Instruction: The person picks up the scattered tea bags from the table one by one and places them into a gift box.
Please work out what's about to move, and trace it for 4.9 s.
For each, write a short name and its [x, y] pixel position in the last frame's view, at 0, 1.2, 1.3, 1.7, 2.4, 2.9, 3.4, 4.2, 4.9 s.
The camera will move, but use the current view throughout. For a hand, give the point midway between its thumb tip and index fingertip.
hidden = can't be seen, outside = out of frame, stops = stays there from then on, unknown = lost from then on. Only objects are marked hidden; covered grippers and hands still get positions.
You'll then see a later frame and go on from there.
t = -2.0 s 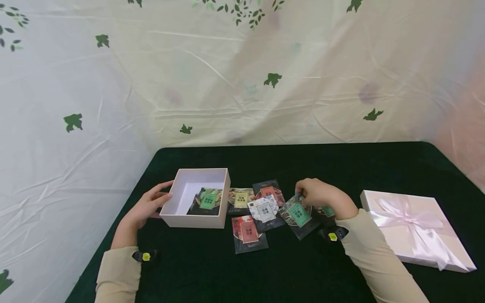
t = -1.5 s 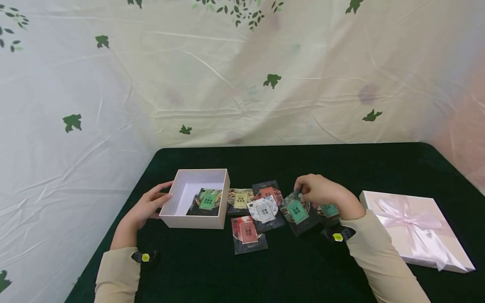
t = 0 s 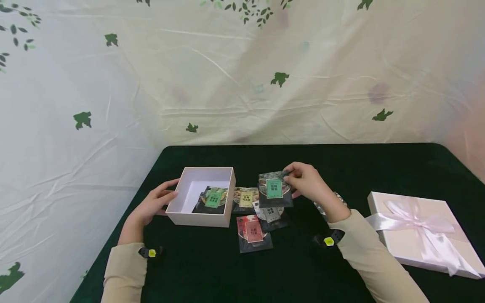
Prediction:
green-label tea bag: [274, 189] [236, 175] [233, 176] [225, 181] [212, 189] [200, 202] stops
right hand: [285, 176] [246, 162] [243, 162] [233, 167] [220, 174] [216, 178] [224, 179] [260, 174] [276, 193]

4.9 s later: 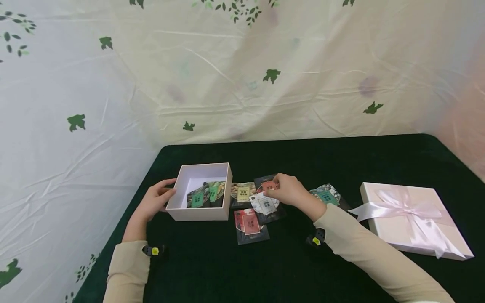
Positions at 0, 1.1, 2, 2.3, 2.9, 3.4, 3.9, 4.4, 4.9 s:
white-label tea bag: [267, 205] [265, 204] [266, 204] [267, 202] [268, 202] [269, 201] [264, 190] [251, 182] [236, 177]
right hand: [270, 187] [271, 198] [272, 195] [273, 194] [276, 198] [276, 195] [274, 184] [262, 176] [248, 172]

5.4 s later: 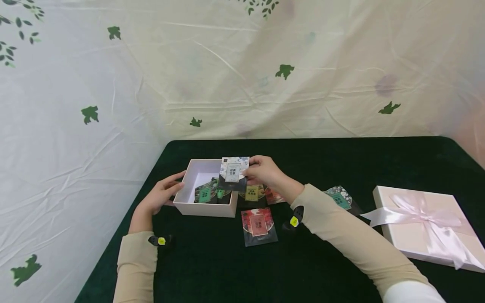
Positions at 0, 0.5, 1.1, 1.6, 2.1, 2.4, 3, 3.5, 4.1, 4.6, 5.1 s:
white-label tea bag: [233, 173] [224, 175] [219, 181] [214, 192] stops
orange-label dark tea bag: [274, 196] [274, 196] [274, 196] [274, 196] [274, 196] [274, 196] [274, 196] [274, 196] [274, 196] [274, 196] [279, 187]
right hand: [244, 169] [235, 170] [228, 174] [227, 177] [232, 175] [236, 174] [250, 176] [259, 175] [272, 171] [280, 174] [283, 179]

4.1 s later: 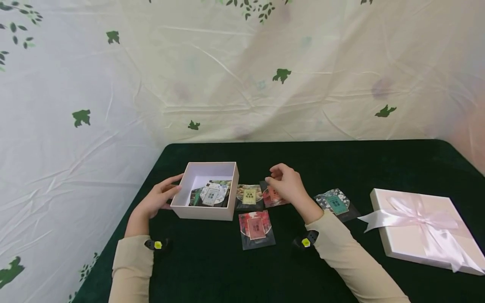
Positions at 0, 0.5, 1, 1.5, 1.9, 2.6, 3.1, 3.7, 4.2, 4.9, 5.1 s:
orange-label dark tea bag: [274, 194] [274, 194] [274, 191] [275, 191] [276, 192] [275, 191] [275, 187] [270, 180] [258, 172] [230, 171] [222, 170]
right hand: [269, 174] [277, 177] [281, 182] [280, 186] [281, 186] [281, 184] [283, 178] [280, 173] [270, 167] [241, 163] [234, 162]

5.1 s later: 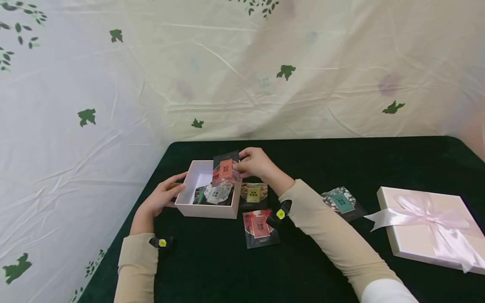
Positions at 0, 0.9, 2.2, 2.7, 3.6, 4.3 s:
orange-label dark tea bag: [226, 168] [210, 171] [210, 184] stops
right hand: [237, 161] [219, 163] [232, 176] [244, 188] [271, 206] [266, 222]

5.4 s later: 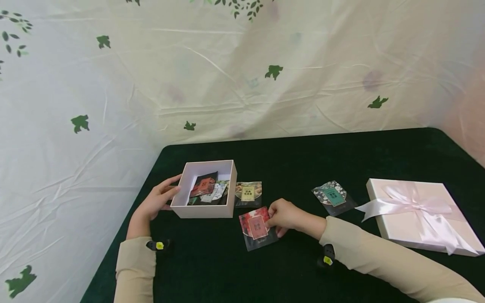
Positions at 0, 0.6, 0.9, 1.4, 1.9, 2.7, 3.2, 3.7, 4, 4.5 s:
red floral tea bag: [258, 228] [255, 223] [252, 212] [244, 194] [233, 180] [220, 170] [213, 176] [207, 180] [207, 182] [199, 190]
right hand: [268, 223] [268, 217] [266, 207] [258, 190] [247, 177] [231, 167] [224, 172] [216, 176] [214, 179] [220, 174]

